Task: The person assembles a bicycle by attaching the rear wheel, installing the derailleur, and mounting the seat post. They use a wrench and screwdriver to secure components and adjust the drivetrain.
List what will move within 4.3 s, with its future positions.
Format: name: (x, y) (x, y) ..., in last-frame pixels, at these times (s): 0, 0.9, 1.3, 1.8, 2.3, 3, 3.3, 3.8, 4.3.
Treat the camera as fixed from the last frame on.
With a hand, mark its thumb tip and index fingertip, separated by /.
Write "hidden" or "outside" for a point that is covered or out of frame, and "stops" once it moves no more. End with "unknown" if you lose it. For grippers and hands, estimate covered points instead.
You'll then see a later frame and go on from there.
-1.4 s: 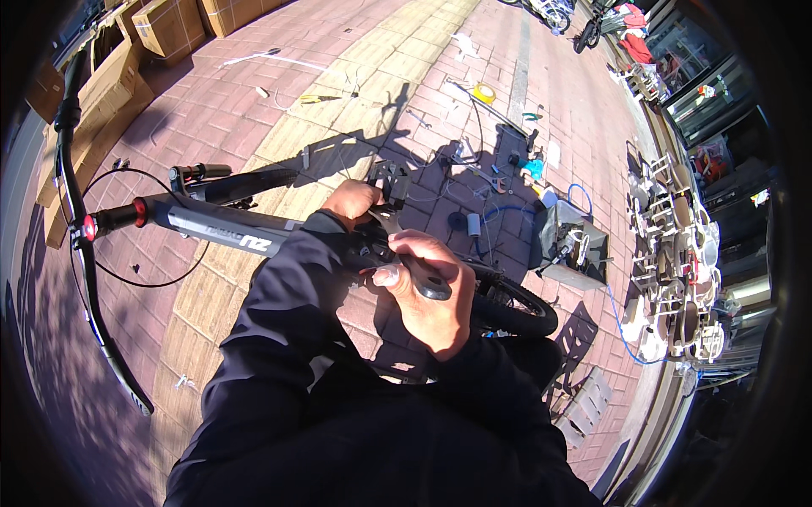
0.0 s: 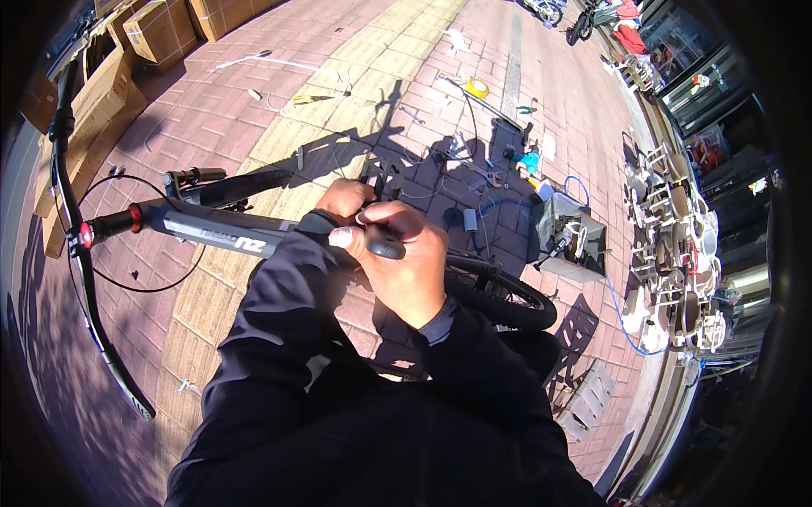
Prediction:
long wrench with black handle: (378, 234) (427, 230) (434, 225) (447, 236) (464, 235) (357, 201) (448, 242) (346, 195) (371, 208)
black pedal with yellow reflectors: (382, 180) (381, 180) (381, 178) (384, 185) (425, 199) (325, 167) (411, 191) (326, 168) (357, 180)
left hand: (372, 202)/(372, 205) (374, 196)/(372, 201) (370, 206)/(373, 195) (376, 223)/(359, 219) (407, 287)/(394, 271) (416, 286)/(402, 275) stops
right hand: (346, 229)/(368, 222) (488, 235)/(482, 231) (481, 228)/(474, 226) (500, 250)/(490, 239) (488, 243)/(483, 234) (370, 218)/(369, 203) (471, 268)/(469, 250) (354, 209)/(350, 192) (378, 214)/(379, 201)

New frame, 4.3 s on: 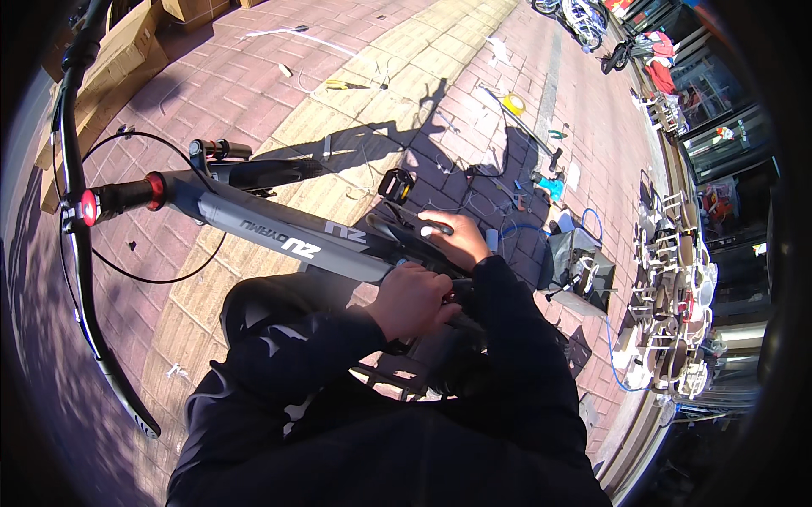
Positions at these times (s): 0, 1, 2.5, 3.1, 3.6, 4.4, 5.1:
long wrench with black handle: (414, 221) (495, 262) (411, 220) (429, 226) (442, 199) (484, 209) (532, 236)
gray bicycle: (279, 237) (279, 240) (275, 236) (259, 242) (307, 199) (315, 179) (290, 174)
black pedal with yellow reflectors: (397, 185) (449, 205) (377, 174) (375, 168) (394, 156) (435, 160) (485, 195)
left hand: (454, 309)/(439, 298) (455, 311)/(440, 299) (431, 333)/(416, 312) (438, 320)/(441, 309) (425, 278)/(424, 272) (404, 264)/(398, 265) (374, 250)/(365, 249)
right hand: (421, 229)/(422, 214) (521, 290)/(517, 261) (426, 237)/(424, 222) (461, 266)/(457, 236) (478, 220)/(478, 213) (524, 241)/(529, 236) (579, 260)/(579, 255)

